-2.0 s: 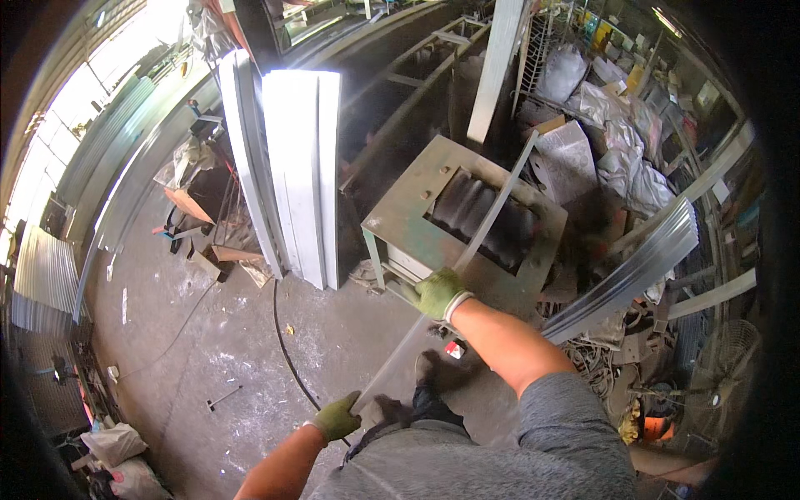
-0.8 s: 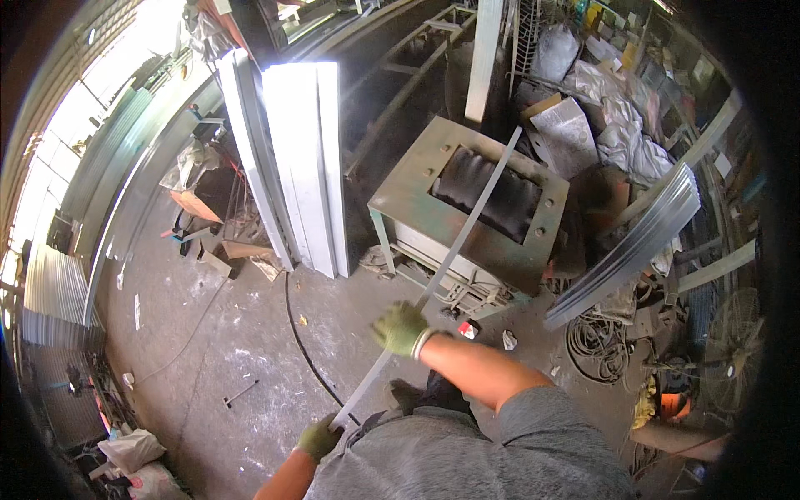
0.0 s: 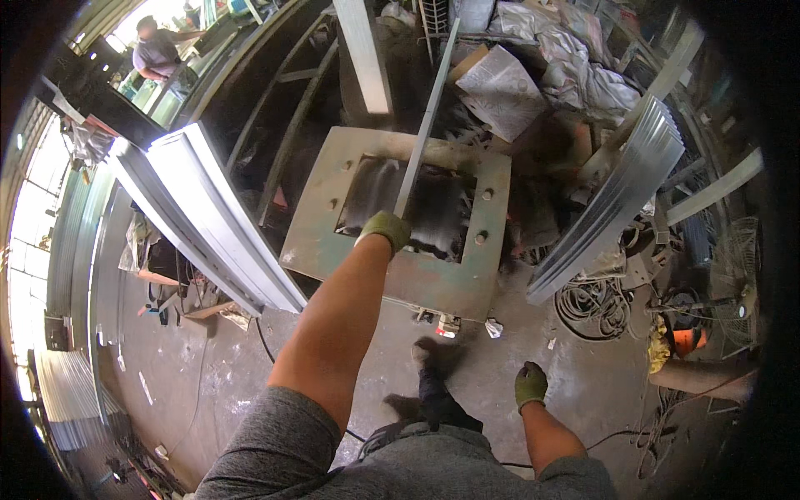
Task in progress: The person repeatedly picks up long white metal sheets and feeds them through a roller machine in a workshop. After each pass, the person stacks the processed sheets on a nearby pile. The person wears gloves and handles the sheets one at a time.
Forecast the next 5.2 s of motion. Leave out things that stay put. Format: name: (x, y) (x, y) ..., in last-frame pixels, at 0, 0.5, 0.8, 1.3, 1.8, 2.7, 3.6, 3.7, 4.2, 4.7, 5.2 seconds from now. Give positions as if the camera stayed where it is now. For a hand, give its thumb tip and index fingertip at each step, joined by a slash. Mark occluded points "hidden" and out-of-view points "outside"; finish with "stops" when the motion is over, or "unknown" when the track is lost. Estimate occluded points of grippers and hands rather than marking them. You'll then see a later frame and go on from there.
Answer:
long silver-white metal sheet: (426, 125) (414, 181) (407, 266) (388, 350) (391, 310) (394, 320) (391, 368) (388, 363) (403, 253) (427, 154) (423, 177)
left hand: (401, 232)/(394, 233) (380, 326)/(373, 329) (362, 434)/(358, 429) (349, 495)/(345, 487) (351, 452)/(346, 444) (348, 442)/(351, 446) (334, 495)/(340, 496) (332, 493)/(338, 493) (368, 387)/(357, 388) (400, 252)/(397, 251) (399, 301)/(388, 304)
right hand: (522, 369)/(523, 364) (513, 312)/(515, 304) (426, 303)/(430, 283) (366, 405)/(363, 391) (379, 294)/(381, 277) (379, 288)/(381, 278) (351, 409)/(351, 396) (350, 405)/(350, 390) (384, 294)/(385, 271) (421, 283)/(420, 265) (400, 258)/(399, 236)

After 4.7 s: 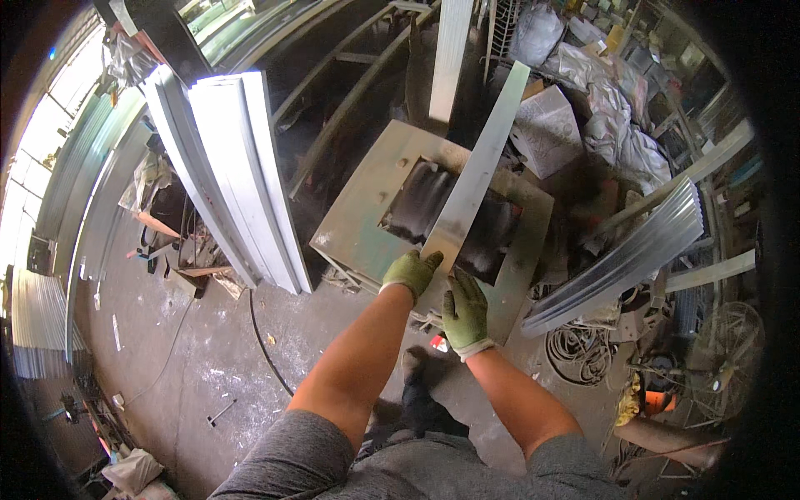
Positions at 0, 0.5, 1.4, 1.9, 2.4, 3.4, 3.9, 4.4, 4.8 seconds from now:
long silver-white metal sheet: (479, 172) (471, 194) (469, 220) (473, 187) (469, 198) (446, 284) (409, 334) (374, 359) (369, 367)
left hand: (431, 260)/(425, 258) (419, 308)/(405, 308) (423, 326)/(428, 313) (438, 280)/(419, 277) (404, 322)/(399, 316) (394, 387)/(377, 387) (348, 441)/(339, 438) (295, 476)/(286, 476) (244, 458)/(238, 461)
right hand: (447, 295)/(450, 278) (431, 266)/(436, 245) (435, 282)/(443, 260) (441, 241)/(450, 223) (436, 251)/(439, 242) (437, 282)/(442, 258) (385, 362)/(389, 344) (391, 380)/(398, 364) (389, 356)/(372, 341)

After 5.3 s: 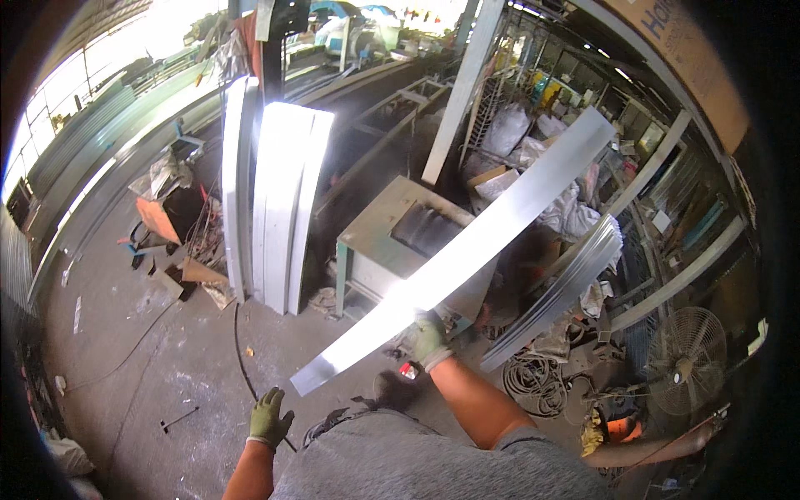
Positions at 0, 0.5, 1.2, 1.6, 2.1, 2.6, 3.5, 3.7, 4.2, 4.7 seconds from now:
long silver-white metal sheet: (448, 269) (412, 297) (407, 311) (398, 322) (367, 366) (372, 220) (392, 315) (399, 314) (427, 279) (412, 305)
left hand: (294, 417)/(280, 391) (317, 416)/(302, 389) (347, 403)/(334, 405) (340, 412)/(331, 422) (284, 473)/(281, 481) (301, 371)/(290, 353) (282, 446)/(271, 427) (304, 442)/(299, 435) (358, 381)/(351, 379) (342, 422)/(332, 413)
right hand: (409, 307)/(402, 302) (392, 321)/(385, 322) (403, 300)/(410, 309) (394, 311)/(405, 315) (353, 388)/(348, 386) (342, 283)/(345, 276) (376, 344)/(366, 338) (391, 337)/(381, 333) (431, 276)/(423, 277) (408, 317)/(401, 314)

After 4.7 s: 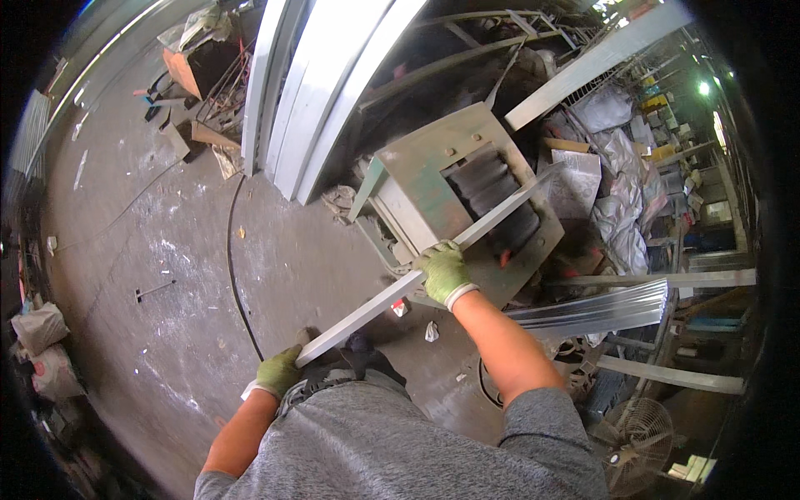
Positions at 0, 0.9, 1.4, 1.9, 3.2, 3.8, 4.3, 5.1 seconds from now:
long silver-white metal sheet: (432, 264) (396, 286) (421, 266) (449, 253) (374, 306) (430, 270) (375, 304) (418, 263)
left hand: (307, 363)/(301, 347) (281, 369)/(277, 356) (294, 360)/(289, 348) (349, 330)/(330, 329) (237, 375)/(237, 386) (321, 336)/(314, 338) (236, 377)/(236, 385) (306, 339)/(301, 342)
right hand: (423, 276)/(416, 268) (398, 286)/(391, 282) (406, 279)/(401, 268) (439, 219)/(444, 227) (326, 304)/(338, 309) (426, 230)/(432, 240) (324, 306)/(335, 311) (384, 257)/(399, 267)

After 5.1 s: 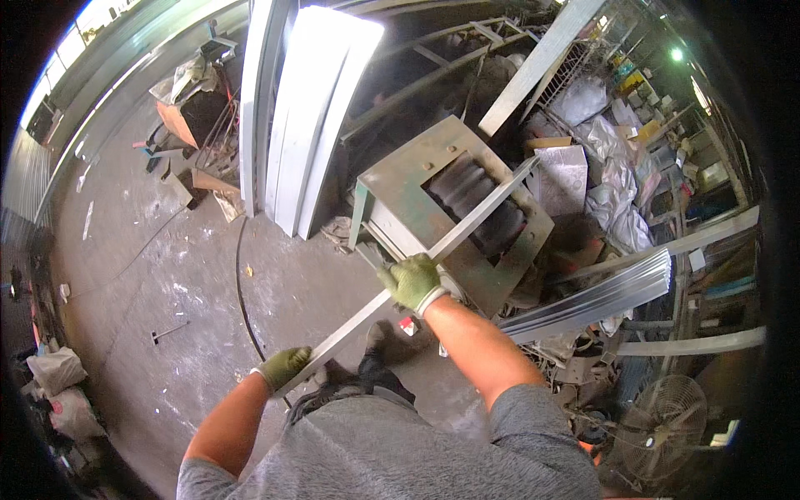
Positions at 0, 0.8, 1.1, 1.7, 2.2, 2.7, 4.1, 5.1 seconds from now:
long silver-white metal sheet: (412, 275) (383, 318) (369, 313) (409, 297) (435, 264) (417, 282) (397, 292) (403, 271)
left hand: (315, 357)/(312, 363) (262, 430)/(269, 416) (257, 428)/(259, 413) (297, 400)/(296, 386) (341, 358)/(330, 357) (315, 364)/(308, 372) (292, 366)/(290, 376) (272, 370)/(262, 364)
right hand: (378, 272)/(395, 281) (305, 360)/(321, 362) (295, 355)/(310, 358) (353, 321)/(368, 324) (396, 243)/(406, 254) (371, 268)/(383, 281) (357, 289)/(371, 298) (432, 288)/(440, 266)

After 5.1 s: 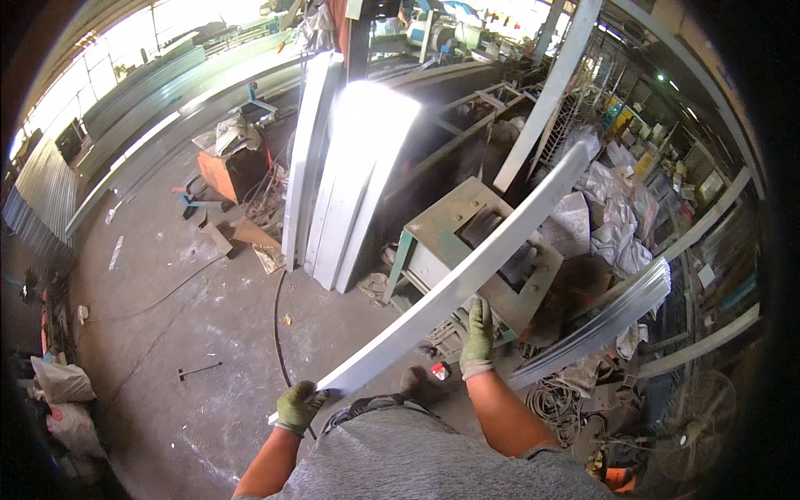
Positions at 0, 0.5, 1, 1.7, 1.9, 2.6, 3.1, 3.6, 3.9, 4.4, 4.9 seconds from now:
long silver-white metal sheet: (448, 296) (448, 298) (441, 264) (382, 227) (380, 220) (381, 205) (386, 197) (385, 188) stops
left hand: (323, 394)/(313, 389) (336, 398)/(315, 363) (346, 395)/(324, 364) (296, 396)/(283, 386) (292, 408)/(282, 405) (301, 399)/(295, 404) (298, 386)/(292, 393) (298, 395)/(294, 399) (298, 398)/(293, 403) (296, 392)/(292, 396) (288, 373)/(284, 374)
right hand: (474, 303)/(475, 292) (429, 315)/(424, 311) (463, 248)/(446, 249) (408, 206)/(416, 213) (403, 203)/(412, 211) (388, 211)/(391, 212) (384, 210)/(391, 213) (386, 197)/(398, 208) (386, 200)/(394, 210) (377, 218)/(382, 227) (388, 330)/(398, 334)

